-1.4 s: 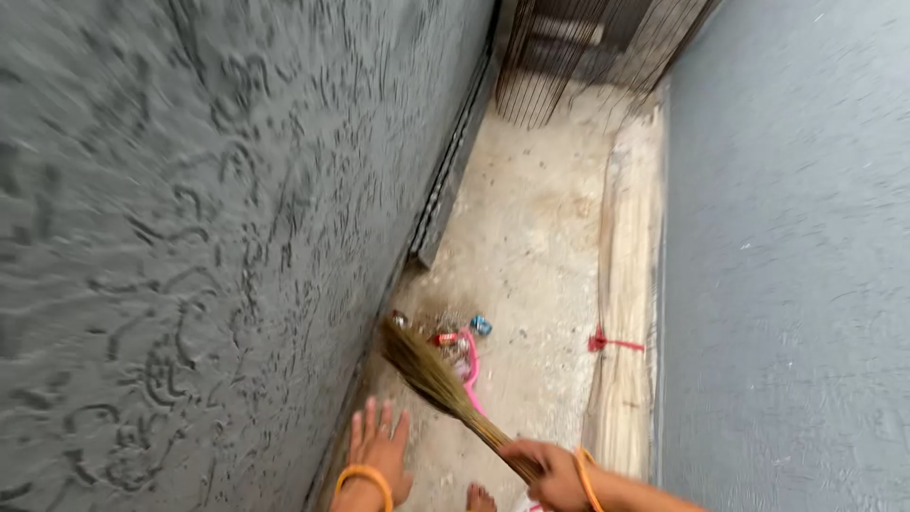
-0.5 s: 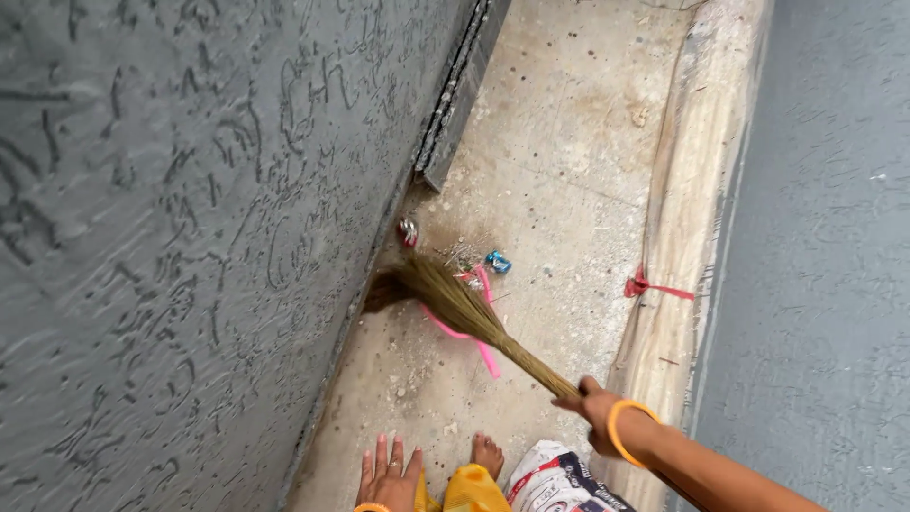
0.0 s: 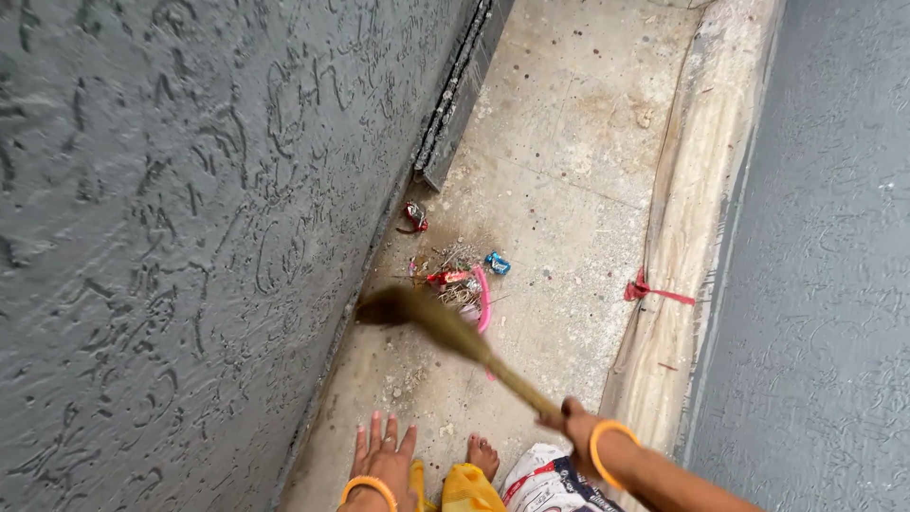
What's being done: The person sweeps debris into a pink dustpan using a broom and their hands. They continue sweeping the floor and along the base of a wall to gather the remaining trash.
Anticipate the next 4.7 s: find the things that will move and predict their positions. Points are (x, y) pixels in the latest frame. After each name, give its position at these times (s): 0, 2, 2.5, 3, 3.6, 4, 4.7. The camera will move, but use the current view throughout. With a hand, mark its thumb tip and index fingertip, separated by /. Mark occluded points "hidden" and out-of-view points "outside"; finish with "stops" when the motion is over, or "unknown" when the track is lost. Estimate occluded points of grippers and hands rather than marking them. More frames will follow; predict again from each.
grass broom: (481, 353) hidden hidden (408, 314) (468, 241) (526, 220) (554, 223)
left hand: (407, 499)/(408, 425) (320, 417)/(307, 389) (347, 412)/(332, 384) (411, 363)/(388, 336) (448, 267)/(414, 229) (494, 267)/(478, 223) (473, 277)/(469, 246)

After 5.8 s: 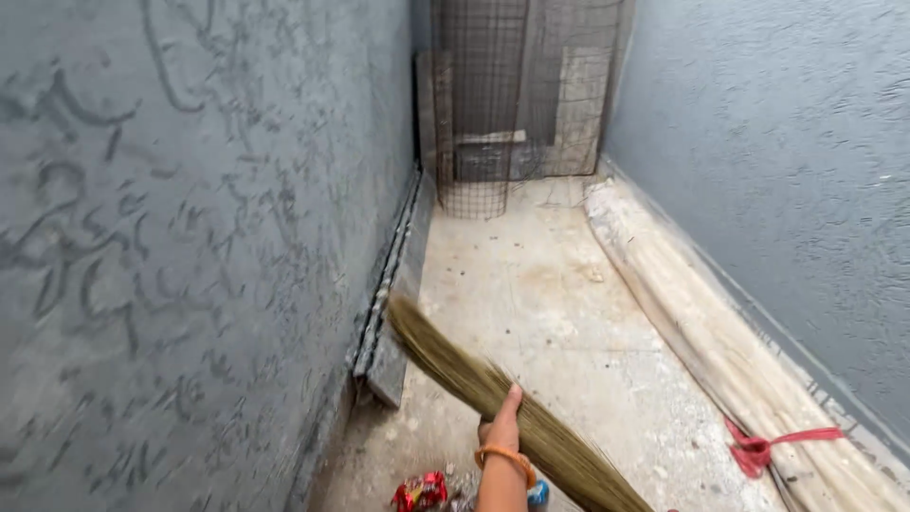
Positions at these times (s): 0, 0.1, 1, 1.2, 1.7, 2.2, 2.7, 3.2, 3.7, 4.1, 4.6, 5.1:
grass broom: (590, 481) (603, 487) (577, 497) (559, 493) (555, 511) (431, 416) (588, 492) (606, 493) outside stops
crumpled red wrapper: (419, 492) (419, 492) (419, 492) (419, 492) (419, 492) (419, 492) (419, 492) (419, 492) (433, 493) (424, 502) outside outside
crumpled blue wrapper: (537, 494) (537, 494) (537, 494) (537, 494) (537, 494) (537, 494) (537, 494) (537, 494) (537, 494) (488, 477) outside outside
red and silver foil wrapper: (442, 494) (442, 494) (442, 494) (442, 494) (442, 494) (442, 494) (442, 494) (442, 494) (442, 494) (442, 494) outside outside
left hand: (514, 371)/(506, 404) (516, 380)/(502, 411) (457, 398)/(462, 411) (399, 395)/(395, 412) (345, 381)/(360, 385) (418, 360)/(382, 355) (415, 281)/(436, 289) (340, 329)/(360, 340) (428, 477)/(430, 469) outside/(403, 496) outside outside

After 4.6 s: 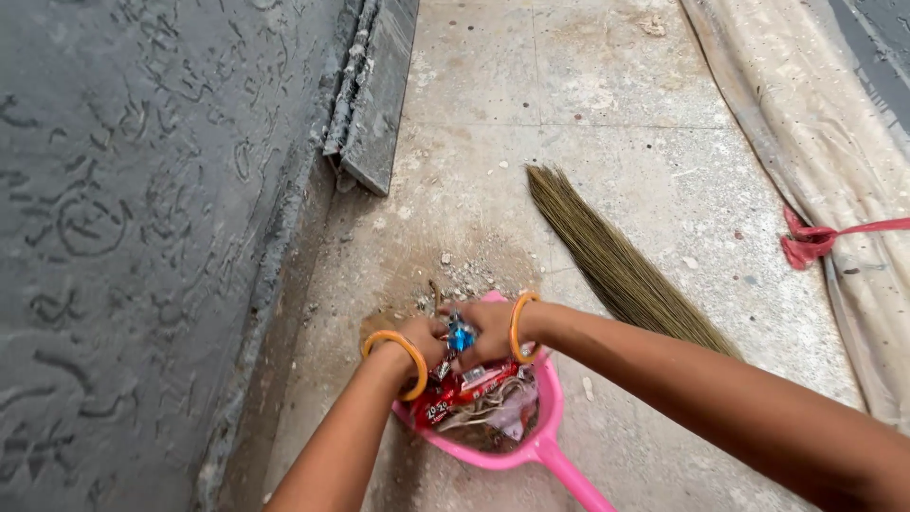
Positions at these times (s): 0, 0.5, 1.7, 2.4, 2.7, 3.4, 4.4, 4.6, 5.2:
pink plastic dustpan: (483, 398) (483, 398) (483, 398) (483, 398) (483, 398) (483, 398) (483, 398) (483, 398) (450, 362)
crumpled red wrapper: (435, 381) (440, 399) (440, 399) (468, 390) (487, 396) (487, 396) hidden hidden (390, 356)
crumpled blue wrapper: (459, 334) (462, 395) (459, 378) (459, 378) (459, 378) (459, 378) (459, 378) (459, 378) (422, 385)
red and silver foil wrapper: (466, 390) (455, 424) (454, 424) (506, 409) (503, 431) (503, 431) (503, 431) hidden hidden
brown cardboard scrap: (377, 324) (377, 324) (465, 332) hidden hidden hidden hidden hidden (416, 334)
left hand: (442, 350)/(448, 341) (428, 351)/(410, 327) (460, 362)/(460, 341) (494, 419)/(475, 367) (497, 416)/(456, 310) (505, 422)/(482, 375) (486, 431)/(469, 343) (495, 447)/(456, 342) (424, 368)/(389, 382)
right hand: (458, 370)/(442, 310) (455, 413)/(450, 347) (464, 423)/(455, 361) (497, 391)/(451, 318) (503, 386)/(496, 349) (453, 292)/(460, 286) (529, 493)/(486, 362) (529, 481)/(490, 384) (425, 433)/(448, 379)

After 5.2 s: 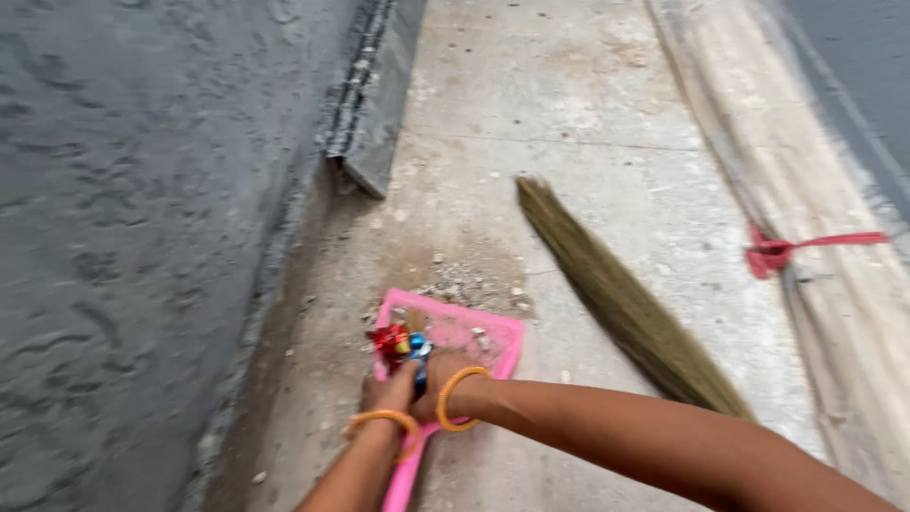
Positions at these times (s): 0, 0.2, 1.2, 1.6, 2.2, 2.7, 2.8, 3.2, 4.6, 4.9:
grass broom: (675, 363) (675, 363) (675, 363) (675, 363) (673, 316) (590, 329) (568, 265) (476, 315) (466, 475) (531, 403)
pink plastic dustpan: (444, 358) (438, 366) (419, 378) (407, 397) (394, 417) (340, 432) (344, 436) (347, 435) (333, 470) (338, 448)
crumpled red wrapper: (390, 341) (379, 344) (355, 359) (331, 394) (306, 431) (237, 448) (237, 452) (241, 442) (244, 460) (234, 465)
crumpled blue wrapper: (419, 350) (413, 364) (385, 369) (356, 413) (323, 461) (235, 495) (231, 503) (231, 496) (255, 500) (245, 506)
brown cardboard scrap: (414, 321) (405, 330) (371, 372) (360, 392) (349, 413) (307, 412) (310, 411) (315, 404) (300, 426) (291, 425)
tangle of white string: hidden hidden (411, 392) (389, 420) (366, 449) (311, 476) (308, 480) (311, 473) (319, 481) (305, 478)
left hand: (418, 364)/(385, 379) (408, 359)/(368, 382) (387, 402)/(334, 402) unknown
right hand: (417, 424)/(441, 375) (396, 436)/(417, 407) (555, 308)/(574, 277) (712, 383)/(766, 303) (671, 336)/(688, 318) (627, 329)/(620, 305) (597, 282)/(602, 264) (516, 309)/(519, 303) (556, 437)/(530, 397) (595, 371)/(589, 344)

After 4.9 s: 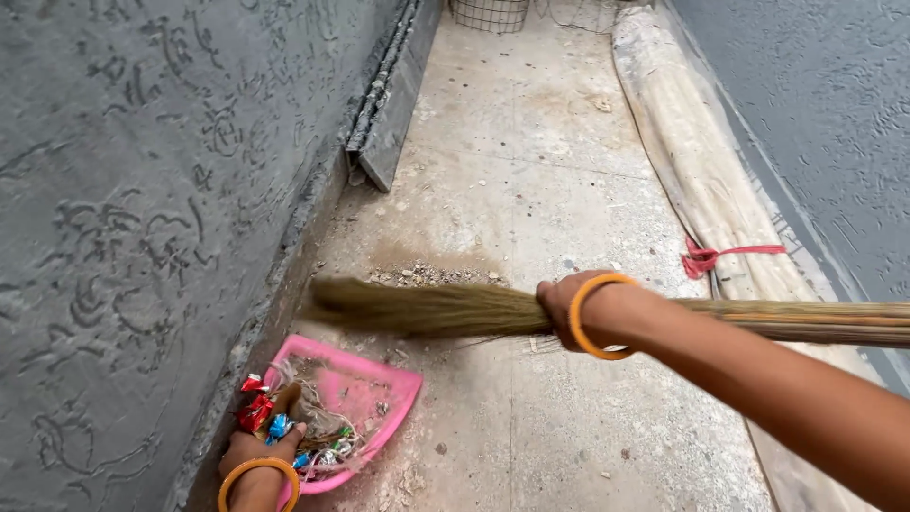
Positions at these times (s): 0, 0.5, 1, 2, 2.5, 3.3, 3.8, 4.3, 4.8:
grass broom: (526, 311) (509, 307) (483, 312) (476, 313) (476, 318) (534, 316) (550, 331) (553, 285) (534, 269)
pink plastic dustpan: (336, 412) (342, 419) (343, 421) (343, 416) (343, 508) (353, 487) (312, 505) (326, 483) (337, 446)
crumpled red wrapper: (255, 408) (260, 408) (262, 413) (262, 410) (234, 476) (259, 457) (192, 508) (227, 478) (256, 430)
crumpled blue wrapper: (279, 425) (284, 428) (284, 432) (285, 428) (248, 508) (268, 489) outside (242, 507) (277, 455)
brown cardboard scrap: (287, 398) (293, 402) (294, 405) (294, 402) (268, 474) (285, 463) (224, 509) (259, 476) (288, 424)
tangle of white string: (316, 424) (325, 428) (325, 432) (323, 425) (298, 509) (318, 487) outside (293, 493) (318, 456)
left hand: (304, 430)/(253, 449) (306, 432)/(257, 445) (305, 434)/(255, 449) (308, 434)/(261, 446) outside/(235, 486) (294, 497)/(266, 467) outside/(221, 502) outside/(228, 490) (301, 458)/(245, 459)
right hand: (565, 322)/(560, 306) (549, 327)/(539, 303) (524, 337)/(514, 327) (507, 335)/(513, 318) (519, 321)/(519, 312) (557, 328)/(542, 306) (558, 349)/(556, 343) (559, 301)/(560, 289) (544, 292)/(553, 286)

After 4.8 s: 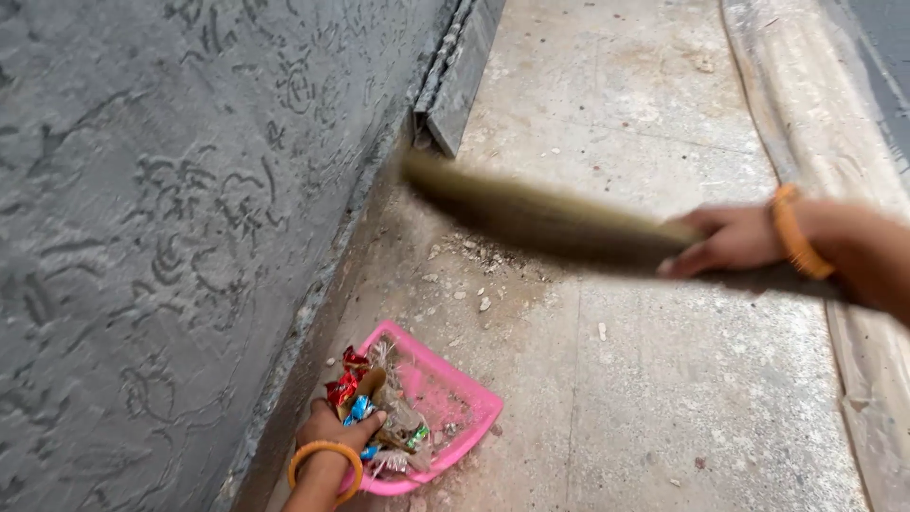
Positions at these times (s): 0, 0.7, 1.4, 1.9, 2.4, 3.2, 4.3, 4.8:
grass broom: (661, 249) (647, 197) (765, 273) (640, 359) (676, 249) (649, 340) (685, 439) (702, 249)
pink plastic dustpan: (415, 410) (424, 385) (432, 371) (463, 352) (457, 335) (453, 355) (441, 363) (432, 357)
crumpled red wrapper: (343, 384) (337, 382) (364, 352) (403, 325) (398, 309) (391, 314) (382, 328) (361, 334)
crumpled blue wrapper: (360, 410) (350, 404) (375, 373) (415, 347) (411, 331) (404, 334) (393, 352) (375, 356)
brown cardboard scrap: (371, 383) (363, 380) (390, 352) (429, 328) (424, 312) (418, 315) (408, 332) (386, 336)
tangle of white string: (397, 417) (393, 393) (411, 370) (446, 354) (443, 339) (435, 343) (424, 355) (408, 362)
left hand: (382, 416)/(332, 409) (371, 404)/(365, 373) (392, 386)/(344, 370) (428, 358)/(388, 351) (423, 342)/(383, 335) (417, 346)/(375, 337) (408, 363)/(368, 356) (385, 366)/(347, 363)
right hand: (661, 277)/(669, 271) (647, 219)/(647, 203) (773, 300)/(788, 295) (642, 382)/(644, 373) (688, 275)/(691, 257) (659, 372)/(653, 346) (720, 480)/(707, 437) (706, 278)/(707, 257)

